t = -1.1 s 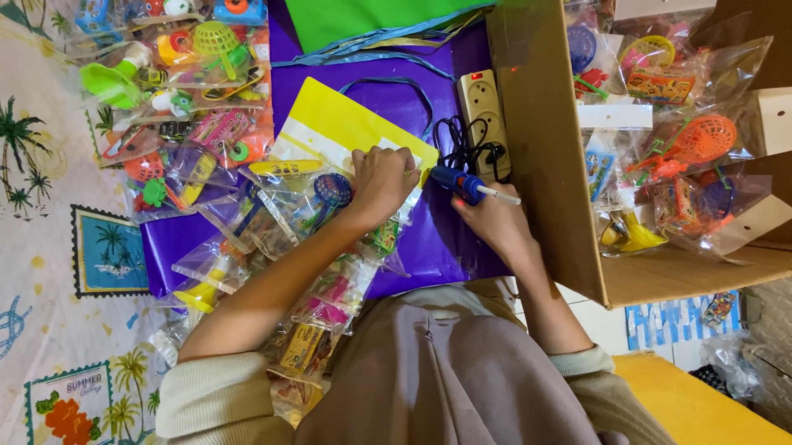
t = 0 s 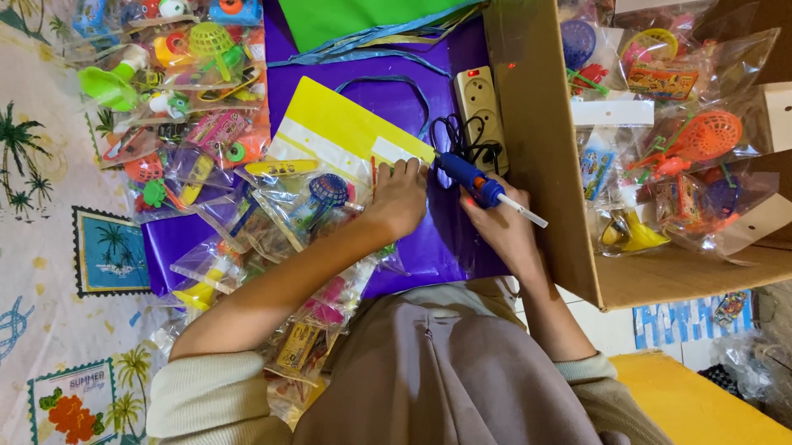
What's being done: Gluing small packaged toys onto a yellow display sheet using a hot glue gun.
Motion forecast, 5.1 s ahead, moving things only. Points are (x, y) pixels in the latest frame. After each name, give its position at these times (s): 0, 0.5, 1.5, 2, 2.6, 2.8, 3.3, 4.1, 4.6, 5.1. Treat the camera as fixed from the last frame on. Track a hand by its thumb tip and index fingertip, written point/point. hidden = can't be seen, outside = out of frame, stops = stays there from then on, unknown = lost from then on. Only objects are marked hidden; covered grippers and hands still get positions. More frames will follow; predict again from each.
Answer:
blue hot glue gun: (470, 179) (467, 178) (431, 168) (408, 168) (420, 191) (418, 198) (417, 190) (388, 194) stops
clear packet with yellow-green toy and red stick: (391, 161) (390, 161) (386, 179) (386, 179) (371, 183) stops
left hand: (417, 187)/(421, 169) (417, 201)/(418, 181) (370, 157)/(374, 149) (379, 158)/(387, 150) (336, 153)/(341, 134) (307, 150)/(312, 128) (311, 188)/(310, 184) (457, 284)/(449, 264) (455, 291)/(458, 263) (456, 283)/(447, 264)
right hand: (464, 194)/(471, 197) (462, 197)/(465, 198) (418, 183)/(425, 179) (415, 193)/(418, 172) (434, 206)/(439, 189) (455, 214)/(444, 189) (455, 212)/(449, 179) (397, 244)/(405, 227) (412, 260)/(402, 228) (414, 260)/(408, 240)

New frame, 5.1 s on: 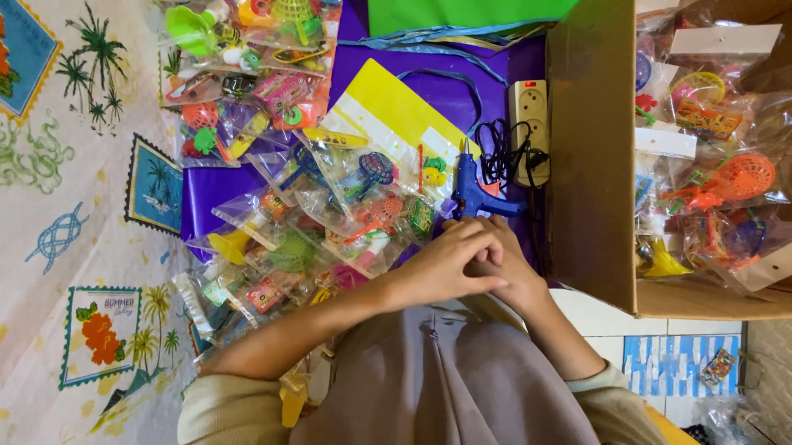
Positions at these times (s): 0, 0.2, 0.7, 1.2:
left hand: (501, 285)/(496, 265) (483, 274)/(490, 270) stops
right hand: (452, 258)/(449, 238) (459, 272)/(462, 257) (468, 275)/(467, 254) (472, 269)/(473, 265)

